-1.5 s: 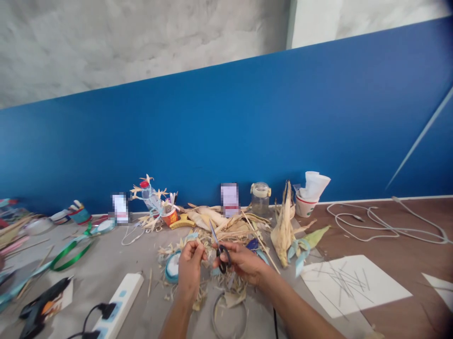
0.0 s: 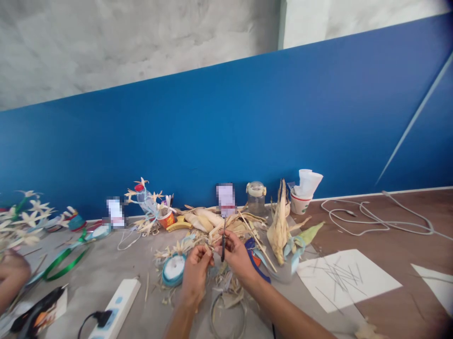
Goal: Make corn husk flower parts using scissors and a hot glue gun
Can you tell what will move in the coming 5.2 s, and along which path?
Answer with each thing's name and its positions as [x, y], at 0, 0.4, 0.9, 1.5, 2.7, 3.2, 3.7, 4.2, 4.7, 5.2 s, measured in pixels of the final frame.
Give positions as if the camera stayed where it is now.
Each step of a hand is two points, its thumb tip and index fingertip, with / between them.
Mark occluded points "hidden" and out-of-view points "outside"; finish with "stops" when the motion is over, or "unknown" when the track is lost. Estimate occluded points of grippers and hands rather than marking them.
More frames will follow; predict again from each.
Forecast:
black-handled scissors: [224, 243] [222, 243] [221, 244] [223, 244] [210, 262] [210, 263] [213, 261] [212, 262] [212, 262] [215, 258]
small corn husk piece: [214, 250] [213, 249] [212, 252] [211, 251] [200, 251] [201, 251] [203, 250] [202, 249] stops
left hand: [212, 249]/[209, 255] [212, 249]/[208, 255] [214, 252]/[211, 256] [213, 252]/[208, 257] [200, 247]/[196, 252] stops
right hand: [216, 248]/[219, 234] [217, 248]/[219, 235] [217, 252]/[216, 236] [218, 252]/[216, 237] [215, 276]/[209, 263] [216, 274]/[210, 261] [216, 270]/[209, 262] [214, 273]/[208, 264] [215, 270]/[209, 265] [215, 266]/[208, 255]

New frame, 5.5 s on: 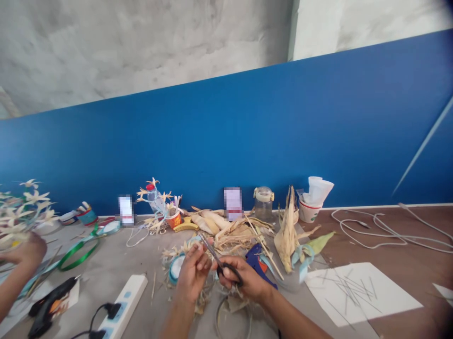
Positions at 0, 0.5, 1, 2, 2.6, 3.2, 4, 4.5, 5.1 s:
black-handled scissors: [219, 264] [222, 267] [228, 254] [229, 262] [229, 276] stops
small corn husk piece: [206, 252] [206, 252] [208, 251] [214, 255] [219, 254] [218, 251] [219, 247] [219, 251] [220, 253]
left hand: [204, 246]/[201, 250] [207, 247]/[202, 251] [209, 246]/[205, 251] [216, 249]/[214, 254] [221, 252]/[217, 259] [217, 249]/[214, 255] [214, 247]/[216, 252] [219, 250]/[216, 255] [221, 250]/[217, 255]
right hand: [224, 272]/[214, 273] [230, 263]/[217, 274] [221, 254]/[221, 255] [220, 285]/[220, 263] [222, 258]/[221, 261] [224, 260]/[220, 258] [223, 245]/[225, 251] [225, 255]/[222, 259] [223, 257]/[222, 259]

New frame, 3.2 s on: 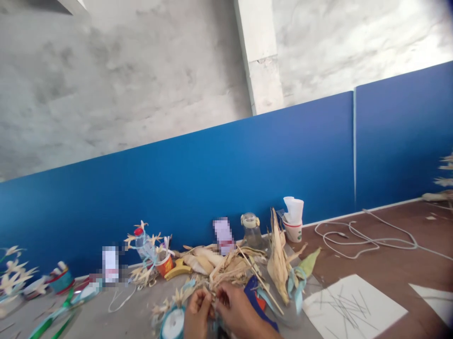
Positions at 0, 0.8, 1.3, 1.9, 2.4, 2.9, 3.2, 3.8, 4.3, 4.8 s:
small corn husk piece: [213, 295] [214, 290] [215, 294] [216, 296] [215, 295] [216, 290] [220, 282] [221, 282] stops
left hand: [211, 291]/[210, 300] [209, 289]/[212, 297] [213, 292]/[212, 299] [216, 292]/[213, 300] [214, 290]/[211, 297] [217, 287]/[214, 292] [220, 279]/[217, 284] [219, 277]/[218, 283] [228, 283]/[226, 290] [222, 281]/[222, 280]
right hand: [221, 305]/[216, 303] [219, 285]/[221, 292] [221, 298]/[219, 303] [220, 301]/[218, 303] [216, 300]/[220, 297] [214, 287]/[221, 293] [219, 280]/[225, 286] [227, 282]/[223, 287] [224, 281]/[224, 284] [225, 277]/[226, 281]

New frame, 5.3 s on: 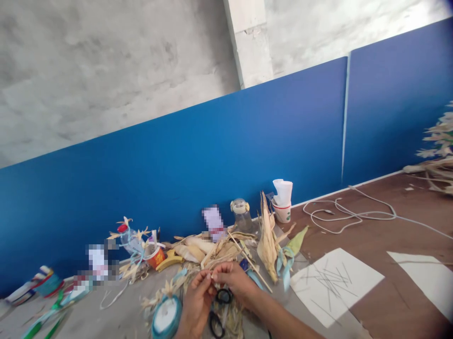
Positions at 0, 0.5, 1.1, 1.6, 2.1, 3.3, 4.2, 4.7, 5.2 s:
left hand: [213, 275]/[213, 276] [205, 270]/[207, 269] [210, 273]/[209, 279] [207, 270]/[205, 276] [211, 272]/[209, 278] [211, 272]/[210, 278] [212, 272]/[211, 279] [214, 273]/[213, 278] [203, 270]/[204, 270]
right hand: [212, 277]/[215, 281] [214, 274]/[216, 279] [216, 277]/[213, 281] [214, 274]/[214, 281] [213, 274]/[213, 280] [215, 267]/[217, 277] [213, 275]/[214, 283] [213, 272]/[218, 282] [222, 264]/[224, 271]

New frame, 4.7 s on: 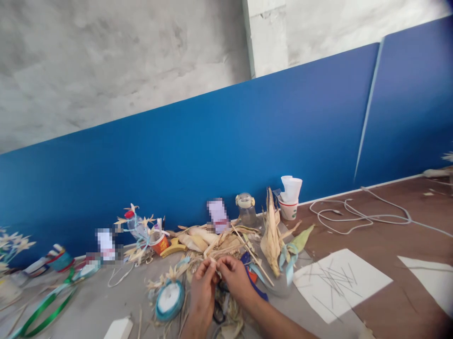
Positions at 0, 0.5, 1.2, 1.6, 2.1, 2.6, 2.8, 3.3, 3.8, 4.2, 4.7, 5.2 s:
small corn husk piece: [214, 263] [216, 257] [218, 253] [220, 249] [216, 254] [211, 260] [215, 255] stops
thin corn husk strip: hidden hidden hidden hidden hidden hidden hidden hidden hidden [190, 283] [194, 294] [189, 294]
left hand: [217, 262]/[215, 267] [206, 259]/[207, 260] [205, 255]/[206, 258] [212, 260]/[212, 262] [232, 267]/[236, 273] unknown
right hand: [216, 262]/[220, 271] [225, 255]/[226, 261] [228, 249]/[229, 254] [225, 251]/[222, 254] unknown

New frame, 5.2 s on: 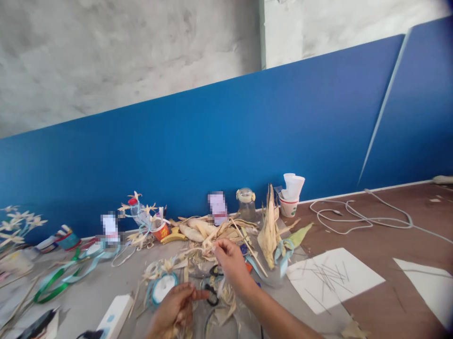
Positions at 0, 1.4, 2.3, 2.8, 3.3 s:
small corn husk piece: [212, 245] [216, 238] [216, 236] [216, 240] [216, 246]
thin corn husk strip: [187, 278] hidden [195, 234] [210, 246] [213, 252]
right hand: [214, 247]/[216, 254] [218, 240]/[219, 247] [220, 241]/[221, 246] [218, 244]/[220, 250] [217, 248]/[220, 256]

